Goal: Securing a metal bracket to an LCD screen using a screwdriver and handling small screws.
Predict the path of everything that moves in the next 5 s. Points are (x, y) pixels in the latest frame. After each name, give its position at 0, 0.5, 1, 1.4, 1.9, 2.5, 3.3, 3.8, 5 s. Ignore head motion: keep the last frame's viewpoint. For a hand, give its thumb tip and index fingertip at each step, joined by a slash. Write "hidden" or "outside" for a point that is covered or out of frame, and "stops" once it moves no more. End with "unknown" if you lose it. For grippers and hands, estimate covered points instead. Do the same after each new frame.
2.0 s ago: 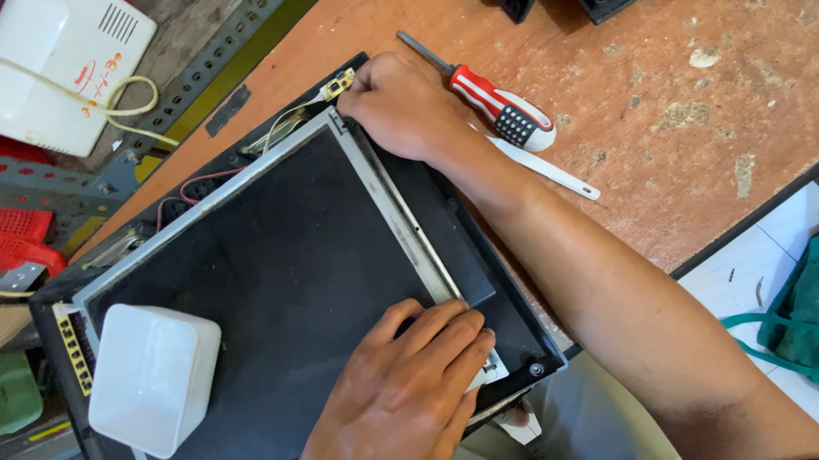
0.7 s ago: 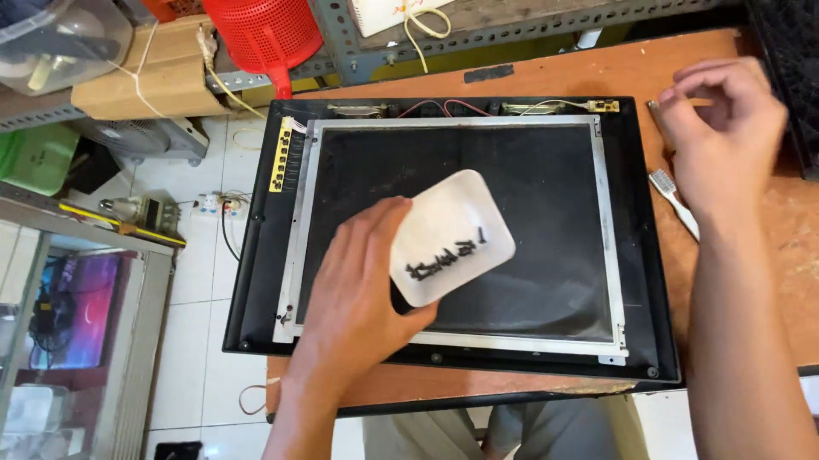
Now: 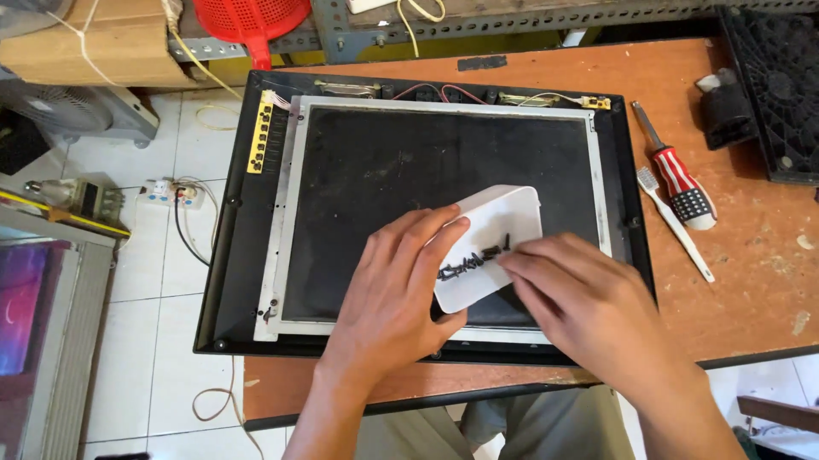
white plastic screw container: (482, 247) (476, 246) (482, 244) (482, 243) (482, 242) (464, 236) (471, 236) (471, 236) (489, 258)
small black screw: hidden hidden hidden hidden hidden (476, 256) (633, 346) (672, 343) hidden
left hand: (456, 298)/(461, 222) (454, 302)/(456, 223) (447, 301)/(459, 224) (445, 299)/(460, 224) (448, 301)/(458, 224) (454, 298)/(442, 212) (626, 348)/(626, 331) (606, 340)/(608, 326) (446, 320)/(441, 234)
right hand: (508, 274)/(503, 261) (480, 262)/(484, 254) (458, 281)/(451, 277) (452, 278)/(454, 273) (460, 286)/(446, 285) (485, 268)/(474, 251) (634, 356)/(682, 333) (674, 362)/(716, 344) (556, 260)/(551, 233)

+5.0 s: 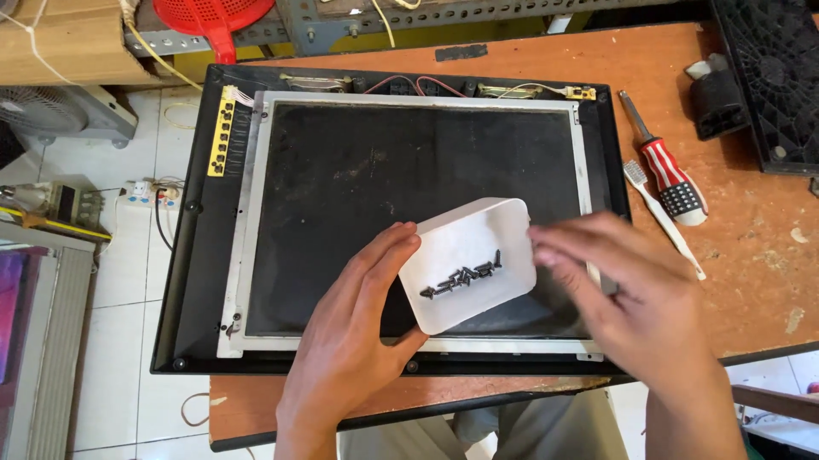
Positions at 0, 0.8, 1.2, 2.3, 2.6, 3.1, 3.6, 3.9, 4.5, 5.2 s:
right hand: (538, 266)/(532, 237) (466, 261)/(442, 254) (583, 231)/(589, 222) (511, 284)/(502, 272) (527, 278)/(517, 277) (522, 309)/(493, 266) (515, 304)/(495, 272) (516, 302)/(495, 274) (502, 302)/(507, 290) (513, 311)/(501, 294)

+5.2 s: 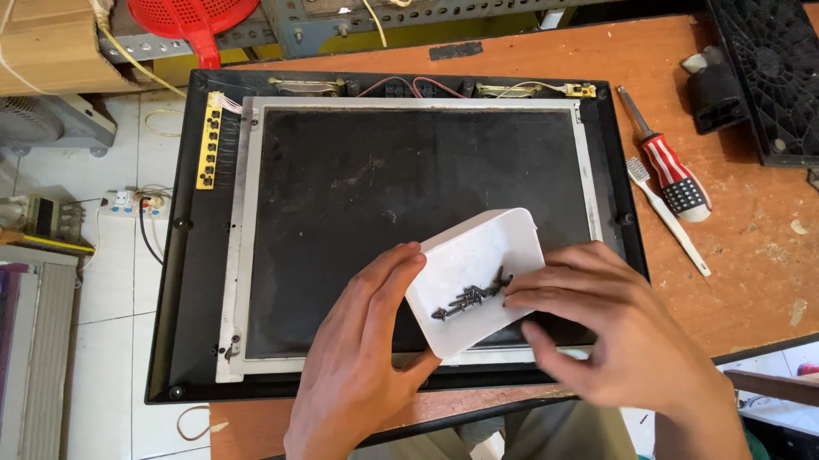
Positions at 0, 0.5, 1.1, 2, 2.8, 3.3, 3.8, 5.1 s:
white plastic screw container: (475, 281) (473, 277) (471, 272) (454, 254) stops
stars-and-stripes screwdriver: (668, 162) (668, 162) (668, 162) (668, 162) (668, 162) (668, 162) (668, 162) (753, 187)
small black screw: hidden (540, 285) (561, 292) (572, 366) (609, 414) (556, 380) hidden hidden
left hand: (439, 343)/(420, 262) (439, 341)/(416, 258) (438, 339)/(409, 247) (559, 392)/(550, 359) (602, 420)/(605, 400) (552, 391)/(548, 383) (585, 379)/(594, 373) (598, 360)/(597, 379)
right hand: (520, 322)/(507, 305) (547, 293)/(541, 281) (568, 304)/(571, 287) (582, 384)/(583, 367) (604, 420)/(610, 411) unknown

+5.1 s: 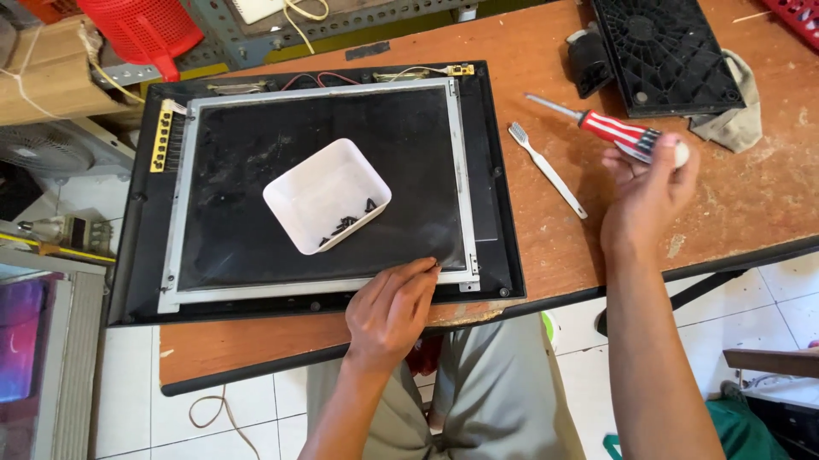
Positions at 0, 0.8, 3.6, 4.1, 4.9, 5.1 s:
white plastic screw container: (326, 197) (326, 197) (375, 229) (380, 227) (415, 244) (414, 249)
stars-and-stripes screwdriver: (617, 133) (676, 327) hidden hidden (517, 278) (514, 281)
left hand: (436, 267)/(429, 278) (452, 319)/(432, 315) (356, 269)/(338, 234) (352, 261)/(333, 248) (364, 268)/(338, 262) (365, 277)/(351, 260)
right hand: (669, 139)/(662, 142) (811, 362)/(768, 315) unknown

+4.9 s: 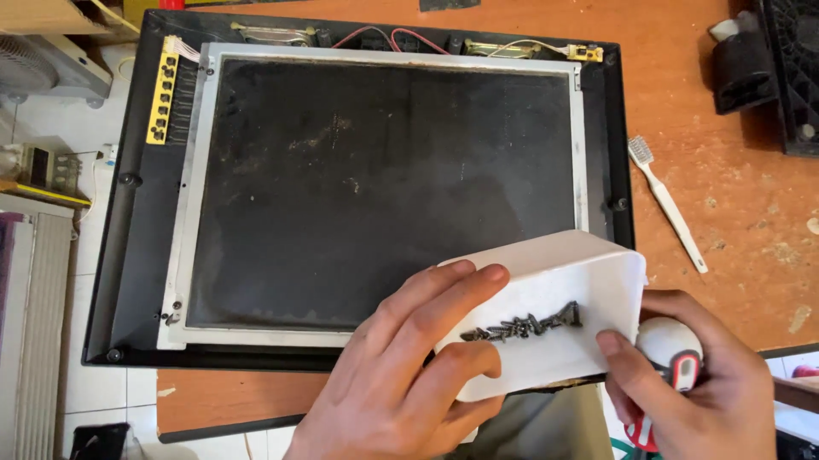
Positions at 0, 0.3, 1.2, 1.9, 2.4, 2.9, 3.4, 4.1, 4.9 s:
white plastic screw container: (544, 314) (540, 321) (515, 336) (499, 334) (496, 334) (496, 330) (496, 328) stops
stars-and-stripes screwdriver: (665, 371) (667, 379) (643, 403) (625, 398) (625, 400) (622, 392) (621, 388) stops
left hand: (504, 372)/(479, 371) (494, 374)/(489, 362) (512, 352)/(518, 406) (503, 349)/(508, 383) (478, 371)/(484, 396) (482, 367)/(487, 393) (479, 370)/(486, 389) (489, 378)/(486, 385) (480, 370)/(486, 385)
right hand: (602, 335)/(608, 319) (601, 339)/(613, 354) (581, 370)/(592, 371) (566, 369)/(571, 369) (564, 370)/(570, 371) (563, 365)/(570, 368) (563, 361)/(569, 367) (562, 358)/(570, 364) (558, 355)/(565, 362)

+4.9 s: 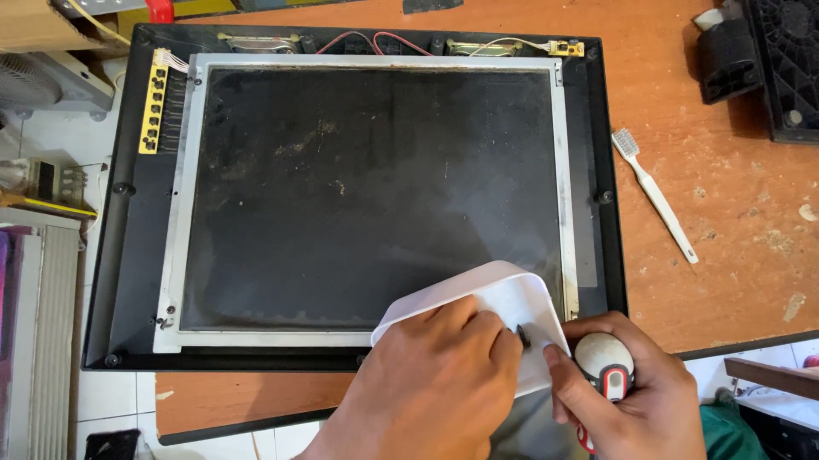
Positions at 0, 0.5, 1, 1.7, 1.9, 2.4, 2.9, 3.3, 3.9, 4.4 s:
white plastic screw container: (477, 326) (477, 319) (489, 310) (500, 303) (498, 302) (507, 298) (493, 294) stops
stars-and-stripes screwdriver: (603, 377) (598, 374) (600, 361) (610, 350) (610, 349) (613, 335) (590, 377) (530, 345) (548, 332) (554, 351)
left hand: (468, 366)/(474, 380) (456, 346)/(467, 389) (476, 334)/(498, 337) (459, 310)/(441, 302) (440, 302)/(445, 308) (460, 308)/(452, 301) (464, 301)/(450, 297) stops
right hand: (545, 349)/(552, 356) (541, 349)/(551, 354) (550, 332)/(559, 347) (563, 313)/(574, 322) (562, 309)/(578, 318) (562, 309)/(581, 302) (524, 331)/(535, 339) (483, 318)/(506, 314) (511, 315)/(514, 303) (532, 327)/(506, 301)

